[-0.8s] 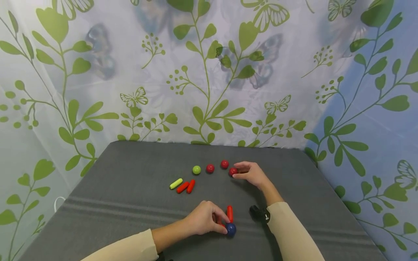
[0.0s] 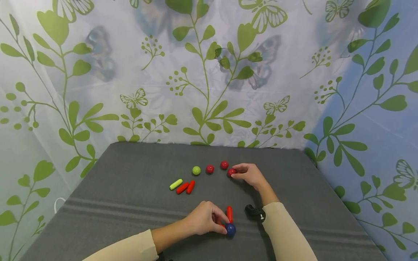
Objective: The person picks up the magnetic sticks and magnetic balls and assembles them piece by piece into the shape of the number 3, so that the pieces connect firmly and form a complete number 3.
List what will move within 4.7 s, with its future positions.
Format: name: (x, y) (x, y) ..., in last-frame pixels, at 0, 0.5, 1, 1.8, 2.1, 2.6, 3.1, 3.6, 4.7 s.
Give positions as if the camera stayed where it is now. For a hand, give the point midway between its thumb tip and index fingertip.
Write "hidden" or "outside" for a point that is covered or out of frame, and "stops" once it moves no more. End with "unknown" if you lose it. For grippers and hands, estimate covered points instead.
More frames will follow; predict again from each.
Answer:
red magnetic ball: (231, 173) (231, 179) (230, 197) (228, 201) stops
left hand: (231, 230) (230, 230) (231, 230) (230, 230) (230, 230) (221, 212) (201, 176) (196, 165) (200, 170)
right hand: (235, 173) (234, 179) (232, 198) (231, 202) (231, 202) (232, 202) (235, 208) (231, 214) (231, 214)

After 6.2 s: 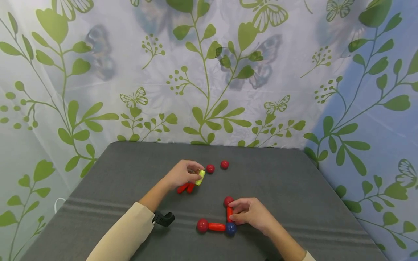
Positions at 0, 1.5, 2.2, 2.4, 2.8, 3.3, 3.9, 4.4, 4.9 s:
lime green magnetic stick: (201, 178) (228, 190) stops
left hand: (205, 176) (232, 186) (233, 188) (233, 188) (220, 177) (198, 163) (197, 168) (200, 169) (200, 171)
right hand: (232, 213) (232, 213) (233, 204) stops

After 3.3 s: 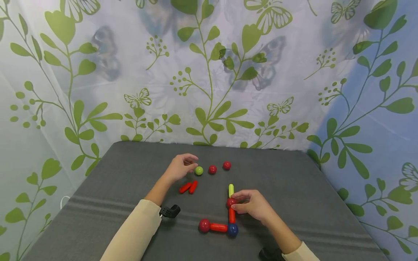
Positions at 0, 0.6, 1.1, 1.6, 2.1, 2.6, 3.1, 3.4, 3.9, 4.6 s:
lime green magnetic ball: (199, 170) (199, 171) (199, 171) (199, 170) (214, 172) (224, 179) (229, 179) (229, 179) (231, 181) (231, 183)
left hand: (201, 164) (200, 169) (202, 170) (203, 171) (217, 174) (228, 179) (232, 180) (232, 180) (235, 181) (227, 181)

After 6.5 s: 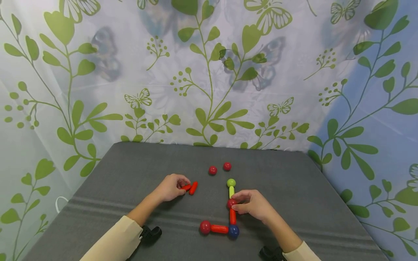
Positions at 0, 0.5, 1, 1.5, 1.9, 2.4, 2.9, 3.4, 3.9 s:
red magnetic stick: (185, 188) (188, 185) (201, 180) (214, 180) (218, 181) (221, 181) stops
left hand: (189, 189) (193, 186) (206, 181) (219, 181) (222, 182) stops

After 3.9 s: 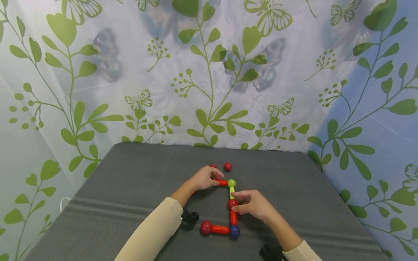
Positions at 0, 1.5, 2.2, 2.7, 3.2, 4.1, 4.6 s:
red magnetic ball: (213, 167) (213, 167) (210, 171) (208, 178) stops
left hand: (224, 182) (217, 169) (214, 172) (213, 179) (214, 182) (201, 185) (199, 187)

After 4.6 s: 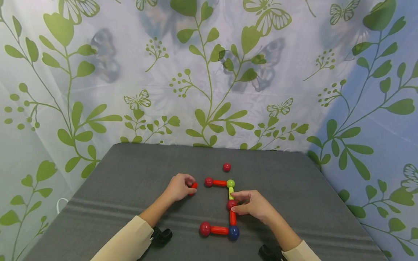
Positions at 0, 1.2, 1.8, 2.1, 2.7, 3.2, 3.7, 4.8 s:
red magnetic stick: (193, 188) (196, 192) (208, 198) (213, 200) (219, 202) stops
left hand: (198, 188) (201, 193) (211, 201) (216, 202) (223, 205) (225, 205) (225, 205) (227, 169)

